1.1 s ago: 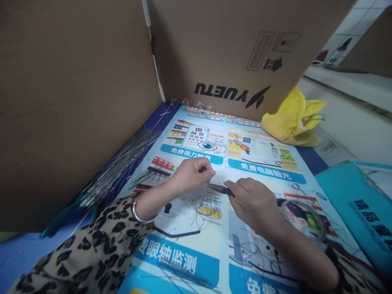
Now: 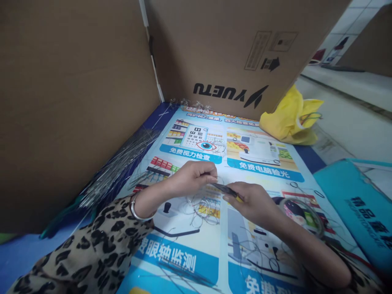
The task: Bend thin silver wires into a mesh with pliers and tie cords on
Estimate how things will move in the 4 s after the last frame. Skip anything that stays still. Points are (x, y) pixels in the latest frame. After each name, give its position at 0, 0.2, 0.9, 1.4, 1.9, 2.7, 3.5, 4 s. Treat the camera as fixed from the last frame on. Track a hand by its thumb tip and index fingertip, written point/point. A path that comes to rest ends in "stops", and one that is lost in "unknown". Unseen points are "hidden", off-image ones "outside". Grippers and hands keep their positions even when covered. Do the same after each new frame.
needle-nose pliers with yellow and black handles: (229, 191) (231, 194) (230, 183) (228, 185) (229, 187) stops
silver wire mesh: (204, 209) (204, 209) (204, 209) (204, 209) (204, 209) (207, 199) stops
left hand: (216, 179)/(213, 183) (218, 182)/(214, 187) (214, 174)/(212, 178) (216, 181)/(211, 185) (195, 199)/(202, 185) (198, 198)/(200, 194) (202, 191)/(208, 188) (200, 187)/(212, 189)
right hand: (225, 195)/(227, 198) (225, 201)/(228, 206) (228, 188)/(227, 185) (226, 189)/(225, 190) (227, 190)/(223, 187) (230, 191)/(224, 187) (232, 188)/(226, 184) (234, 190)/(227, 184)

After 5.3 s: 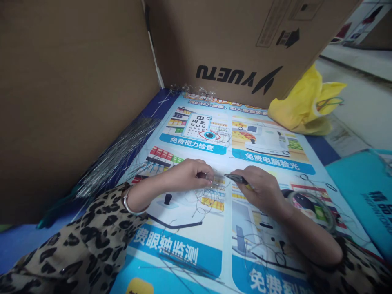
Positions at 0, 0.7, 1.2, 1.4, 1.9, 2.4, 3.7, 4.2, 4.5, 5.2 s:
needle-nose pliers with yellow and black handles: (238, 179) (235, 179) (233, 185) (232, 185) (231, 186) (231, 185) (235, 183) (233, 182) (233, 182) (230, 184)
silver wire mesh: (214, 187) (214, 189) (210, 197) (210, 198) (210, 199) (210, 199) (214, 191) (216, 192) stops
right hand: (238, 181)/(232, 175) (239, 182)/(231, 176) (239, 184)/(229, 179) (240, 183)/(230, 178) (239, 180)/(233, 177) (239, 182)/(231, 177) (235, 185)/(229, 179) (232, 188)/(226, 186) (236, 186)/(232, 176) (244, 184)/(234, 174)

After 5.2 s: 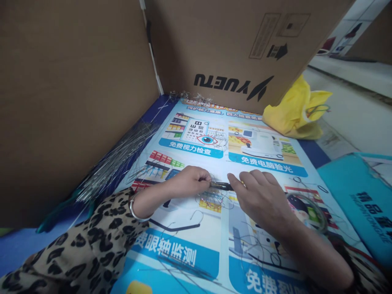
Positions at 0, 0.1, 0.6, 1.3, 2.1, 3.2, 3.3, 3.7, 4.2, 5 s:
needle-nose pliers with yellow and black handles: (227, 186) (227, 186) (226, 187) (225, 187) (229, 188) (230, 182) (230, 181) (229, 178) (231, 174) (230, 181)
left hand: (207, 184)/(208, 190) (207, 184)/(208, 190) (206, 185)/(208, 191) (207, 184)/(209, 189) (210, 183)/(210, 188) (213, 183)/(212, 188) (215, 185)/(213, 190) (216, 189)/(214, 192) (212, 181)/(209, 185) (207, 183)/(208, 187)
right hand: (240, 186)/(230, 177) (240, 186)/(230, 177) (239, 186)/(230, 179) (239, 186)/(233, 183) (230, 193)/(232, 199) (234, 183)/(224, 179) (234, 182)/(222, 178) (231, 180)/(217, 179) (232, 176)/(222, 173) (243, 180)/(235, 174)

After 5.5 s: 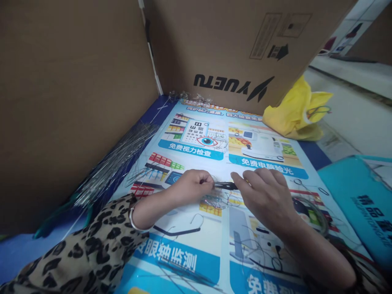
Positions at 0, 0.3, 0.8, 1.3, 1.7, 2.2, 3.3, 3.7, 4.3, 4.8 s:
left hand: (212, 187)/(211, 191) (214, 187)/(211, 191) (213, 188)/(210, 192) (210, 188)/(210, 193) (210, 189)/(211, 192) (211, 186)/(212, 191) (210, 190)/(211, 195) (211, 191)/(212, 195) (209, 190)/(209, 193) (208, 197)/(209, 201)
right hand: (241, 184)/(234, 176) (241, 183)/(234, 176) (240, 184)/(233, 180) (242, 184)/(236, 182) (240, 185)/(236, 185) (239, 192)/(234, 192) (240, 187)/(236, 187) (240, 187)/(236, 187) (240, 190)/(232, 189) (235, 193)/(229, 190)

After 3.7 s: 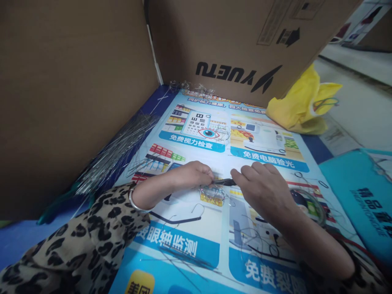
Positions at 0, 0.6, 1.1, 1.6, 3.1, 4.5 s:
right hand: (241, 178)/(238, 179) (241, 181)/(233, 180) (236, 184)/(230, 181) (235, 186)/(229, 184) (240, 179)/(233, 173) (244, 181)/(237, 180)

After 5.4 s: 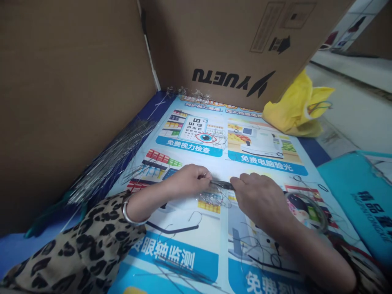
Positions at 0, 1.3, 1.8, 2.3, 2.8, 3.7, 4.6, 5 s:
needle-nose pliers with yellow and black handles: (226, 185) (228, 192) (237, 186) (229, 190) (235, 185) (243, 180) stops
silver wire mesh: (211, 198) (209, 200) (207, 198) (209, 200) (209, 199) (208, 205) (205, 211) (205, 211)
left hand: (208, 183)/(209, 188) (206, 190)/(208, 190) (206, 186)/(205, 186) (204, 188)/(206, 189) (204, 186)/(205, 188) (209, 197)/(207, 193) (201, 217)/(212, 196) (218, 170)/(215, 168)
right hand: (239, 186)/(236, 189) (234, 196)/(233, 198) (247, 187)/(238, 184) (241, 190)/(234, 189) (245, 185)/(236, 181) (254, 183)/(247, 179) (254, 183)/(248, 183) (261, 180)/(250, 175)

